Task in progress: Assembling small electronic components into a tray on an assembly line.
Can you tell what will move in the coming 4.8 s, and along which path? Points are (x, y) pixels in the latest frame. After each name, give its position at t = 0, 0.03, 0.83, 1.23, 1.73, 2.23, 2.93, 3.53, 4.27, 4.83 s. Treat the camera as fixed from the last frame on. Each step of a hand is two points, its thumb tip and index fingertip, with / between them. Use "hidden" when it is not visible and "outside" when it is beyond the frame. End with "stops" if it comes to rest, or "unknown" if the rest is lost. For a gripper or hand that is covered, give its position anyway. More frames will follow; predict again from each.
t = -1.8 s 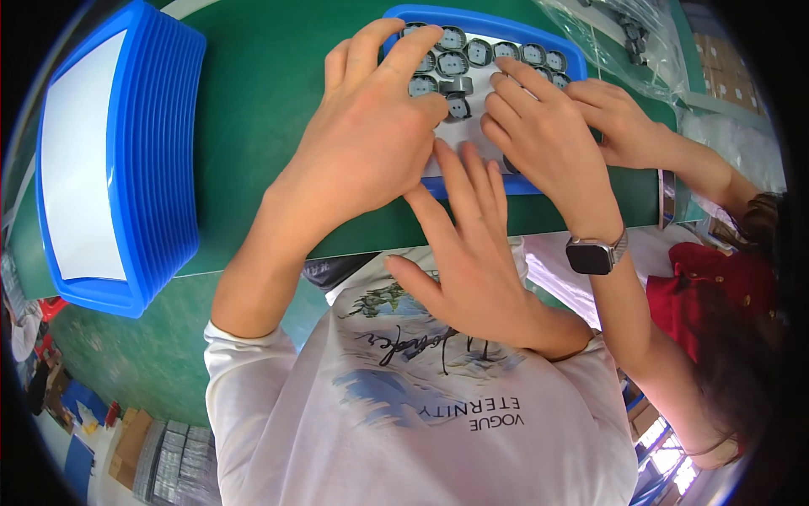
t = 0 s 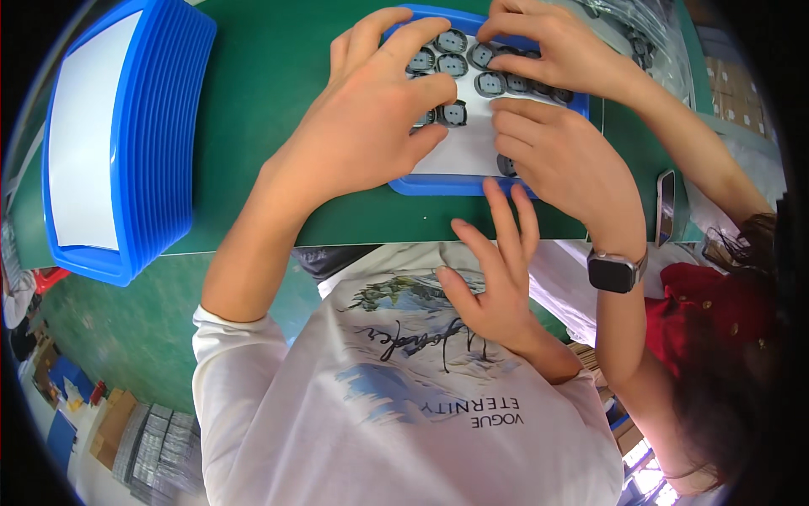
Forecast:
gray oval component: (451, 114) (451, 114) (455, 129) (457, 133) (445, 115) (444, 115) (443, 115) (409, 117) (416, 120) (420, 122)
gray oval component: hidden hidden (478, 140) (477, 159) (481, 120) (478, 110) (476, 98) (460, 96) stops
gray oval component: hidden hidden hidden hidden hidden (490, 152) (490, 152) (490, 152) (486, 143) (449, 123)
left hand: (450, 104)/(460, 83) (450, 96)/(457, 76) (438, 111)/(438, 88) (447, 140)/(469, 119) (437, 121)/(447, 92) unknown
right hand: (450, 268)/(465, 225) (446, 271)/(460, 227) (434, 229)/(467, 152) (465, 180)/(477, 144) (482, 141)/(482, 123) (484, 123)/(489, 111) (483, 116)/(480, 102) (471, 115)/(468, 97) (488, 148)/(498, 131) (459, 144)/(461, 123)

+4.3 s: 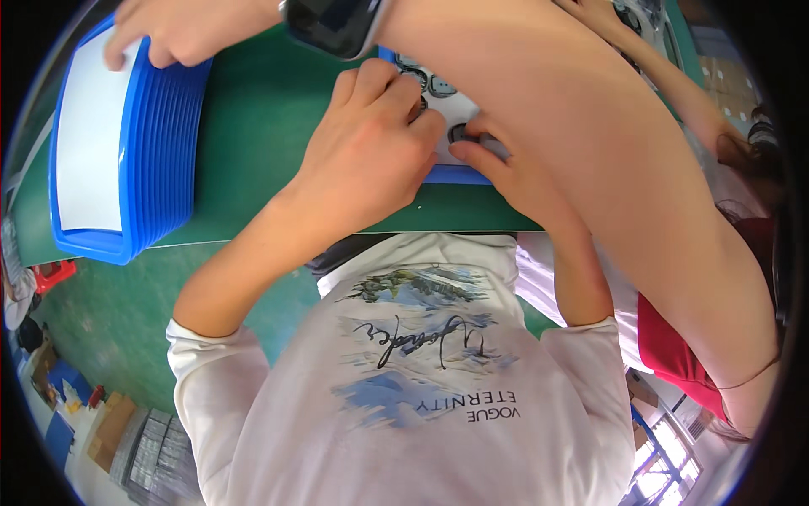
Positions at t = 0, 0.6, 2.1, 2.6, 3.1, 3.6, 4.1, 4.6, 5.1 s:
gray oval component: (392, 119) (397, 121) (425, 105) (421, 110) (421, 110) (416, 112) stops
gray oval component: (461, 134) (425, 119) (451, 120) (459, 127) (453, 121) (447, 124) stops
left hand: (418, 151)/(419, 139) (405, 156)/(408, 140) (413, 138)/(424, 121) (423, 117)/(438, 87) (389, 97)/(399, 50) (408, 109)/(417, 41) (443, 140)/(490, 56) (423, 133)/(463, 64) (418, 116)/(444, 78)
right hand: (464, 138)/(473, 122) (437, 139)/(437, 119) (464, 143)/(458, 122) (476, 147)/(471, 133) (424, 121)/(423, 83) (459, 148)/(456, 125) (462, 129)/(467, 94) (453, 140)/(456, 103) (529, 136)/(539, 114)

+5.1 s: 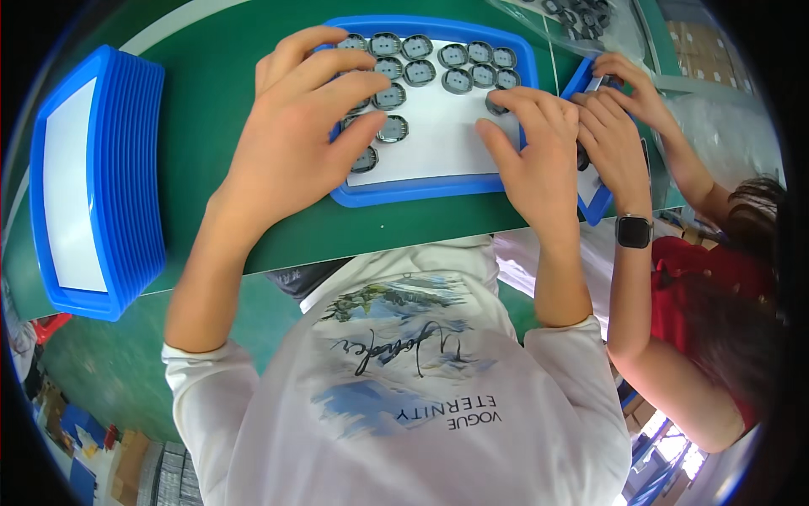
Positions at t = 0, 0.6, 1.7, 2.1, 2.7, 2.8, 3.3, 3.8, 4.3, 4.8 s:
gray oval component: (498, 102) hidden hidden (497, 99) (452, 134) (440, 128) (433, 98) (412, 91) stops
left hand: (361, 124)/(382, 79) (435, 78)/(437, 13) (415, 44)/outside (428, 56)/outside (420, 81)/(446, 6) (422, 77)/(445, 3) (399, 3)/outside outside outside outside
right hand: (486, 126)/(495, 100) (440, 82)/(450, 50) (451, 88)/(446, 76) (466, 93)/(465, 70) (457, 156)/(453, 135) (443, 155)/(438, 134) (449, 119)/(444, 104) (441, 100)/(434, 83) outside outside

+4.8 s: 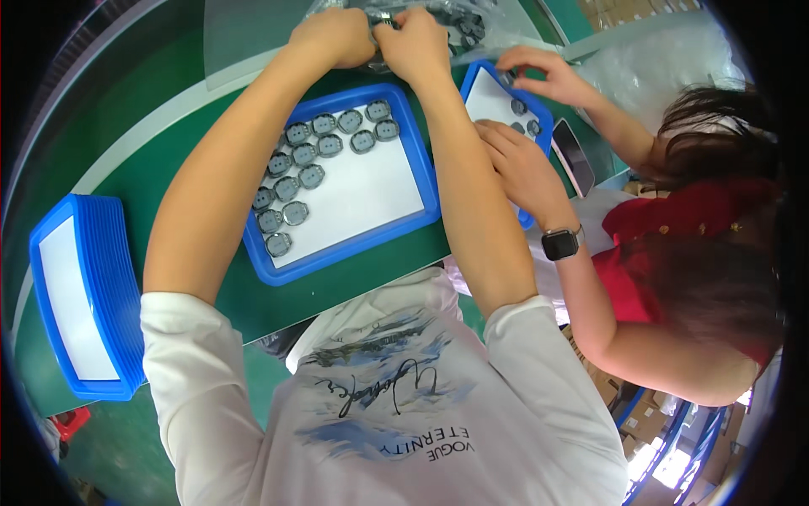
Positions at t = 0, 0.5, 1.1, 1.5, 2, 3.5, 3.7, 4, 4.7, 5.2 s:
blue tray with white paper liner: (73, 299) (73, 299) (73, 299) (73, 299) (91, 275) (360, 103) (345, 103) (336, 116) (412, 93) (419, 112)
gray oval component: hidden hidden (233, 118) (211, 133) (168, 167) (168, 167) (168, 167) (168, 167) (168, 167) (184, 159)
gray oval component: hidden hidden hidden (354, 183) (409, 220) hidden (417, 255) (414, 230) (450, 210) (451, 195)
left hand: (348, 49)/(345, 41) (383, 53)/(371, 42) (228, 125)/(226, 114) (210, 123)/(212, 107) (61, 331)/(55, 325) (238, 15)/outside (375, 446)/(418, 425) (401, 419)/(418, 391) (271, 292)/(254, 238) (238, 128)/(225, 102)
right hand: (377, 29)/(397, 23) (393, 34)/(386, 21) (397, 89)/(398, 72) (377, 177)/(360, 151) (414, 215)/(402, 191) (403, 222)/(390, 235) (407, 213)/(396, 227) (403, 189)/(400, 210) (452, 168)/(422, 171) (464, 166)/(445, 167)

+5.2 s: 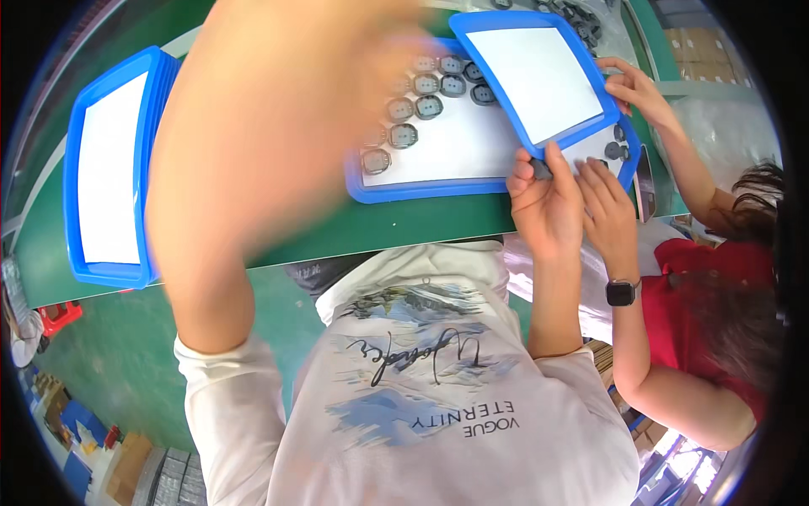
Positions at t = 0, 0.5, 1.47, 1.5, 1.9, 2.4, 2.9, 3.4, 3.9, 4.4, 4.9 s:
blue tray with white paper liner: (536, 81) (680, 100) (680, 100) (680, 100) (680, 100) (680, 100) (680, 100) (680, 100) hidden hidden hidden
gray oval component: (275, 58) (278, 62) (271, 163) (271, 162) (424, 166) (406, 164) (400, 160) stops
gray oval component: (540, 168) (545, 186) (448, 142) (447, 145) (447, 144) (425, 135) stops
gray oval component: hidden hidden hidden hidden hidden hidden hidden hidden hidden (326, 57) (269, 148)
gray oval component: hidden hidden hidden hidden hidden hidden hidden hidden hidden (535, 30) (481, 145)
left hand: (360, 34)/(344, 10) (284, 64)/(285, 45) (271, 179)/(268, 162) (269, 181)/(266, 167) (408, 193)/(409, 186) (397, 180)/(393, 182) (376, 135)/(374, 125) (567, 21)/(569, 20) (544, 29)/(547, 26) (317, 50)/(311, 45) (284, 150)/(272, 115)
right hand: (554, 146)/(535, 142) (557, 189)/(546, 158) (458, 163)/(460, 141) (456, 169)/(456, 147) (462, 163)/(456, 143) (438, 153)/(429, 132) (425, 150)/(422, 113) (476, 189)/(483, 155) (566, 16)/(563, 6) (546, 25)/(546, 10) (481, 159)/(472, 133)

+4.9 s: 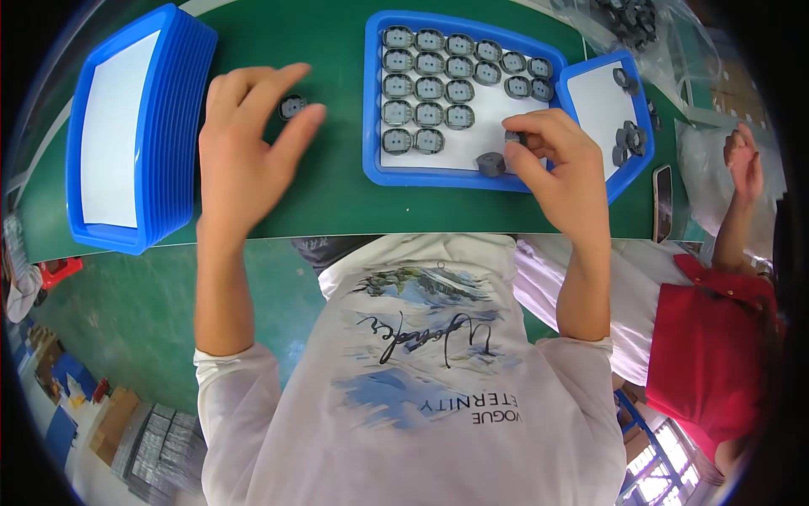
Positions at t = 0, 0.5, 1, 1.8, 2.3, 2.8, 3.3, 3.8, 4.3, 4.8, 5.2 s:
gray oval component: (293, 108) (293, 108) (296, 108) (294, 103) (293, 128) (377, 129) (460, 139) (453, 138) (454, 141) stops
gray oval component: (490, 163) (490, 163) (490, 163) (490, 163) (490, 163) (486, 137) (490, 136) (484, 125) (476, 118) stops
gray oval component: (514, 138) (497, 113) (489, 95) (483, 93) stops
left hand: (310, 111)/(303, 74) (453, 146)/(457, 138) (303, 116)/(306, 91) (303, 112)/(296, 88) (290, 145)/(294, 111) (445, 152)/(470, 131) (439, 144)/(454, 122) (437, 147)/(458, 122) (436, 151)/(458, 134) (441, 152)/(458, 136) (442, 153)/(460, 137)
right hand: (511, 151)/(506, 124) (501, 127)/(499, 113) (493, 114)/(488, 96) (453, 96)/(460, 80) (499, 158)/(515, 154) (486, 151)/(500, 145) (486, 153)/(502, 149) (490, 141)/(496, 128) (482, 137)/(487, 124) (485, 119)/(483, 87) (487, 132)/(485, 108)

